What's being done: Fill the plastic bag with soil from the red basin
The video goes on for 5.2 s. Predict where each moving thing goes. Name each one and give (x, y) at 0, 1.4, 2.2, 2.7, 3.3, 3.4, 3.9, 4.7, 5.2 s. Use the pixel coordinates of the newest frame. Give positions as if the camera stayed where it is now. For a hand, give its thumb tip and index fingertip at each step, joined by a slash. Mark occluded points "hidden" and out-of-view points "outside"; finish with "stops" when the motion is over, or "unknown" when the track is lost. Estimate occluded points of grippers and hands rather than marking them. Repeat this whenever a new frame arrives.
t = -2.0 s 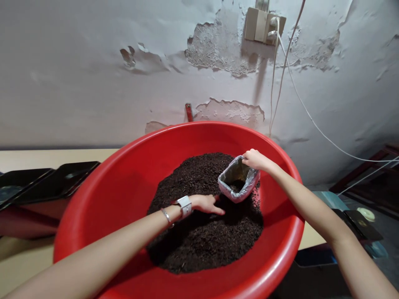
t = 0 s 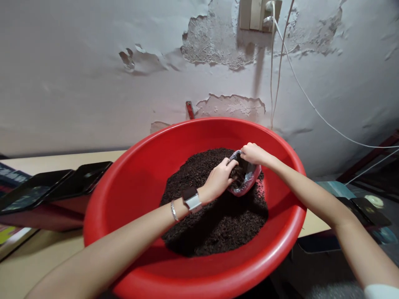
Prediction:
left hand: (231, 176)/(238, 167) (229, 202)/(228, 194) (220, 187)/(219, 184) (245, 176)/(244, 168) (216, 183)/(212, 181) (222, 204)/(216, 201) (229, 226)/(225, 203) (216, 184)/(215, 179) (241, 169)/(241, 154)

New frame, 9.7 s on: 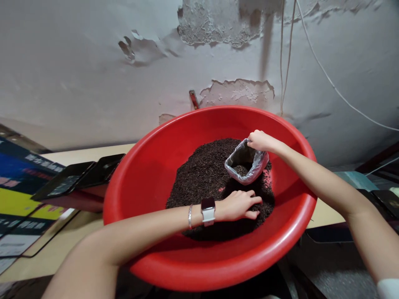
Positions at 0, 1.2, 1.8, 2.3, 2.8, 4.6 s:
red tin lined with plastic bag: (246, 163) (247, 163) (247, 163) (242, 154) (252, 163) (243, 172)
left hand: (259, 213)/(259, 204) (248, 218)/(242, 199) unknown
right hand: (249, 143)/(250, 144) (251, 142)/(251, 143) (251, 143)/(251, 144) (256, 135)/(256, 140) (255, 142)/(254, 143) (241, 151)/(243, 150)

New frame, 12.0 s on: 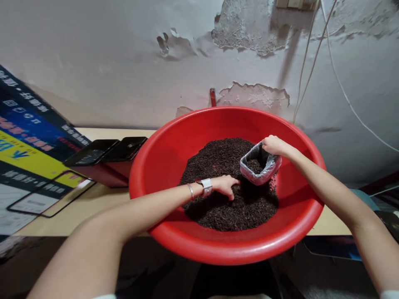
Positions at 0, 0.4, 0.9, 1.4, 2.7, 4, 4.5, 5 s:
red tin lined with plastic bag: (260, 164) (259, 164) (260, 164) (260, 164) (261, 165) (242, 161) (236, 156) (238, 158)
left hand: (231, 200)/(239, 186) (247, 152)/(247, 139) (240, 157)/(235, 150) (243, 184)/(241, 164) (268, 158)/(263, 145) (238, 167)/(239, 148) (227, 144)/(230, 147) (229, 145)/(233, 147)
right hand: (265, 145)/(264, 147) (264, 145)/(263, 147) (265, 145)/(263, 146) (266, 145)/(264, 146) (263, 146)/(263, 145) (253, 140)/(255, 152) (243, 203)/(246, 191) (251, 191)/(253, 190)

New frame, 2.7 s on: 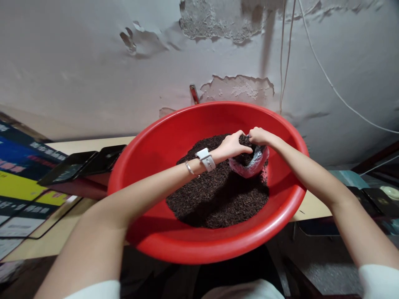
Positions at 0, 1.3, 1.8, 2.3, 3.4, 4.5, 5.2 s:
red tin lined with plastic bag: (249, 159) (227, 158) (222, 153) (224, 155) stops
left hand: (252, 152)/(247, 140) (223, 164)/(224, 145) (211, 143)/(215, 145) (213, 143)/(218, 144) (216, 142)/(223, 143) (213, 139)/(222, 143) (214, 139)/(223, 142)
right hand: (249, 140)/(250, 139) (237, 135)/(241, 147) (233, 199)/(238, 186) (241, 187)/(244, 184) (239, 128)/(241, 134) (245, 188)/(239, 186) (227, 128)/(232, 131)

